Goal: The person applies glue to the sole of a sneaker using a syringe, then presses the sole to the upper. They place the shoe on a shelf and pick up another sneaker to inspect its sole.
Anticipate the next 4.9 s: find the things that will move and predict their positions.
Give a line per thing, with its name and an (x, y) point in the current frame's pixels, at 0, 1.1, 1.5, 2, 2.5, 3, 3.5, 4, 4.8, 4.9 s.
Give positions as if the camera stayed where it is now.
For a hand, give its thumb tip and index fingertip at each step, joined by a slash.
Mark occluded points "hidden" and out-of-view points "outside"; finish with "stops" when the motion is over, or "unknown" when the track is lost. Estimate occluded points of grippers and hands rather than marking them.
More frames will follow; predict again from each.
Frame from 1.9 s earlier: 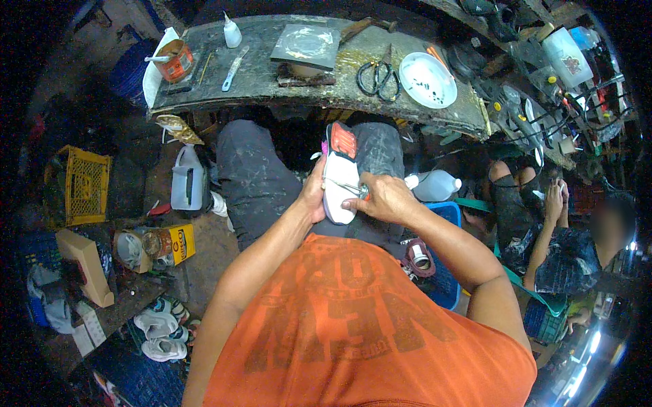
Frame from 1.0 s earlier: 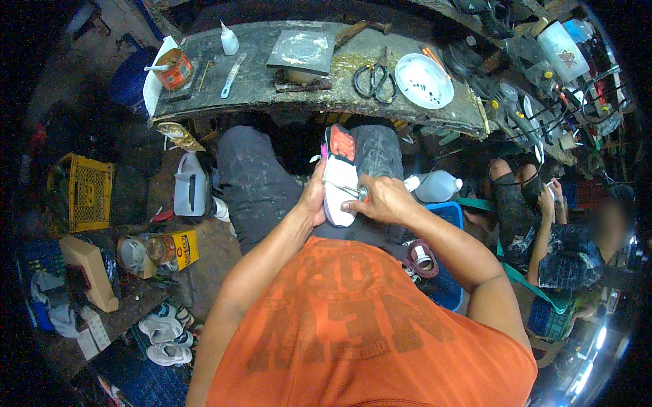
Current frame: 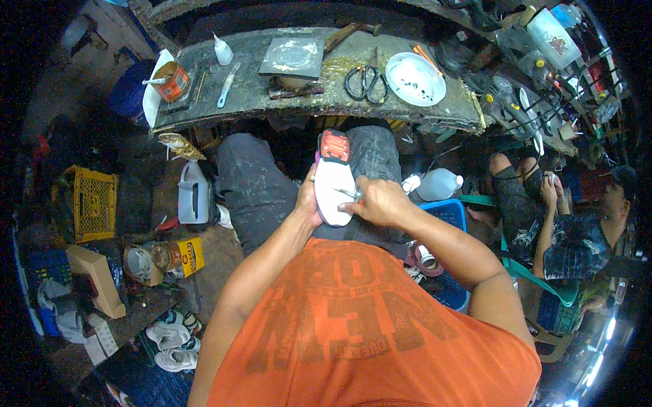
sneaker with white, black and orange sole: (334, 178) (342, 179) (341, 179) (342, 179) (340, 176) (304, 185) (289, 186) (240, 189) stops
orange-handled tool with metal tip: (359, 196) (367, 181) (368, 179) (364, 183) (362, 183) (447, 183) (437, 174) (444, 144) stops
left hand: (314, 161)/(340, 162) (324, 164)/(345, 163) (325, 164)/(344, 161) (325, 163)/(345, 160) (321, 159)/(346, 162) (280, 164)/(314, 171) (254, 178)/(289, 171) (206, 168)/(246, 163) (208, 168)/(252, 166) (208, 168)/(253, 166)
right hand: (342, 210)/(364, 191) (350, 194)/(373, 178) (350, 192)/(371, 177) (345, 196)/(367, 179) (342, 191)/(362, 178) (455, 155)/(451, 164) (446, 145)/(443, 151) (467, 126)/(457, 133) stops

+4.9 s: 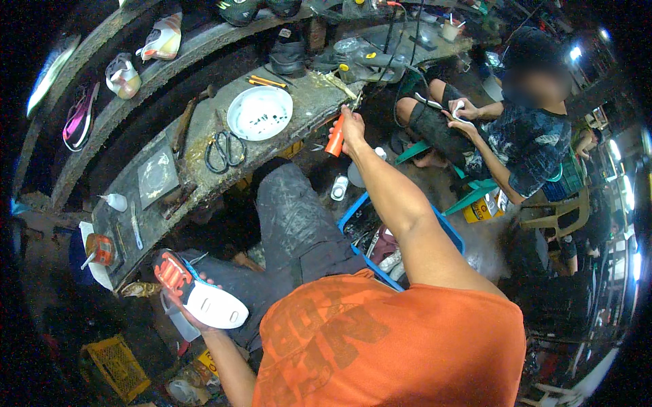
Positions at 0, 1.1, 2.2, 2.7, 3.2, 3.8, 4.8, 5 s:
orange-handled tool with metal tip: (338, 133) (338, 129) (338, 129) (336, 132) (334, 134) (331, 137) (333, 154) (335, 179)
right hand: (342, 105)/(344, 113) (344, 103)/(343, 110) (345, 105)/(340, 112) (343, 107)/(341, 114) (340, 111)/(339, 116) (336, 113)/(337, 117) (333, 120)/(329, 131) (322, 167)/(320, 160)

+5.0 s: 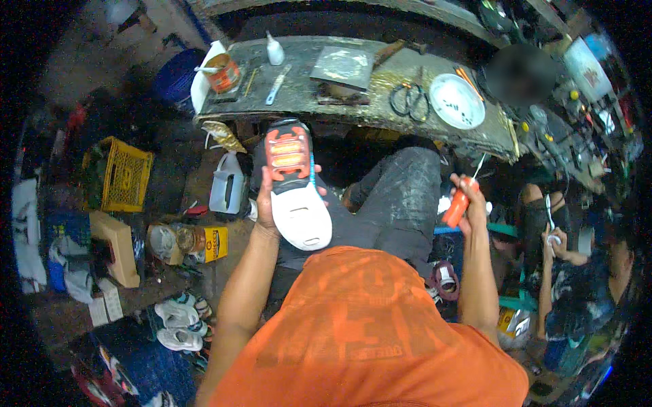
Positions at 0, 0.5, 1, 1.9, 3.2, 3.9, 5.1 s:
sneaker with white, black and orange sole: (295, 188) (303, 206) (305, 219) (294, 223) (294, 225) (298, 223) (292, 222)
orange-handled tool with metal tip: (461, 198) (406, 192) (351, 182) (333, 184) (329, 182) (334, 183) (335, 184)
small black strip: hidden hidden hidden (228, 182) (210, 147) hidden hidden
left hand: (257, 170)/(307, 160) (276, 167)/(318, 176) (300, 186)/(291, 178) (234, 189)/(243, 197) (227, 173)/(212, 152) (240, 143)/(213, 132) (264, 151)/(307, 148)
right hand: (462, 182)/(462, 175) (390, 195)/(394, 174) (329, 183)/(337, 169) (309, 184)/(320, 173) (307, 182)/(317, 173) (313, 181)/(322, 172) (314, 197)/(323, 176)

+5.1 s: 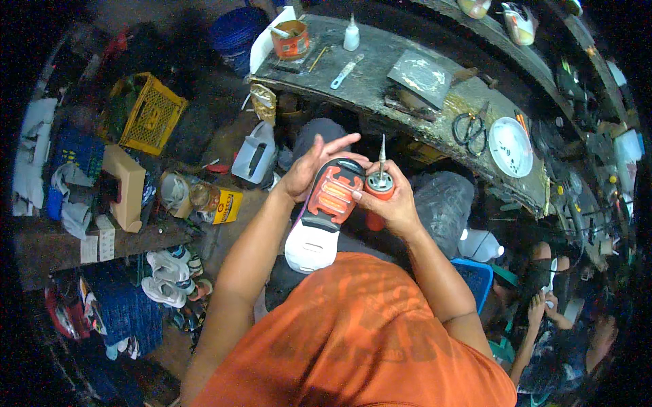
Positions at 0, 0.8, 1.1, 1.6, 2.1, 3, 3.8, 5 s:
sneaker with white, black and orange sole: (324, 214) (371, 215) (368, 220) (368, 221) (369, 221) (370, 220) (367, 225) (366, 228)
orange-handled tool with metal tip: (379, 189) (431, 249) (427, 243) (421, 246) (422, 243) (417, 247) (436, 238) (441, 227)
left hand: (317, 134)/(358, 143) (417, 152)/(419, 190) (410, 154)/(416, 194) (411, 154)/(418, 197) (409, 155)/(419, 196) (407, 151)/(419, 194) (426, 177)/(414, 196) (426, 179)/(414, 198)
right hand: (354, 195)/(368, 177) (416, 255)/(430, 242) (417, 245)/(427, 238) (414, 246)/(424, 240) (412, 246)/(422, 240) (409, 247)/(420, 242) (429, 241)/(437, 231) (432, 234)/(432, 223)

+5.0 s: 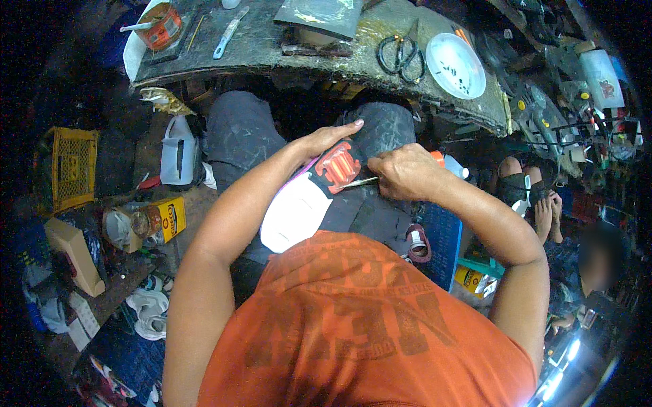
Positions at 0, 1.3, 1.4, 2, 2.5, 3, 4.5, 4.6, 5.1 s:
sneaker with white, black and orange sole: (310, 194) (310, 193) (310, 192) (318, 184) (314, 168) (279, 171) (274, 173) (274, 173) (246, 176)
orange-handled tool with metal tip: (392, 172) (394, 177) (395, 179) (378, 201) (379, 190) (333, 191) (315, 206) (315, 207) (327, 204)
left hand: (361, 122)/(353, 144) (364, 125)/(352, 146) (362, 119)/(352, 144) (354, 105)/(360, 133) (323, 79)/(342, 111) (197, 140)/(231, 116) (197, 147)/(228, 124) (199, 149)/(229, 123) (242, 205)/(191, 168)
right hand: (384, 183)/(381, 170) (385, 188)/(382, 174) (386, 189)/(385, 175) (369, 208)/(380, 197) (362, 197)/(375, 188) (308, 203)/(327, 187) (293, 223)/(316, 194) (293, 224)/(315, 195) (301, 221)/(318, 195)

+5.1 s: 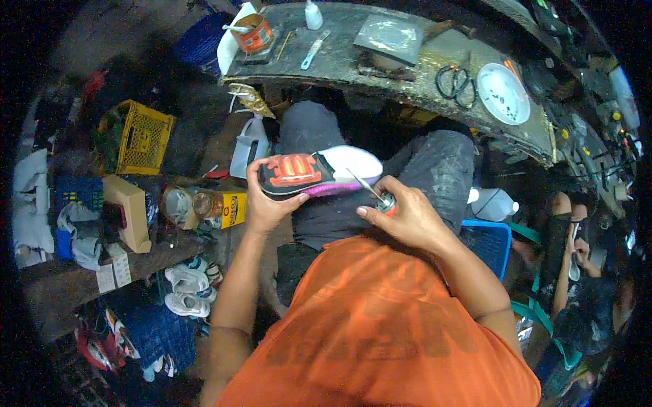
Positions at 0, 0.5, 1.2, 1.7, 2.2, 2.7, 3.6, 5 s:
orange-handled tool with metal tip: (385, 205) (368, 211) (365, 208) (362, 213) stops
left hand: (310, 196)/(270, 156) (322, 208)/(285, 177) (325, 209)/(289, 179) (327, 210)/(290, 179) (327, 203)/(291, 173) (336, 195)/(304, 172) (334, 197)/(295, 171) (334, 197)/(298, 172)
right hand: (361, 214)/(379, 197) (355, 215)/(369, 210) (352, 215)/(363, 209) stops

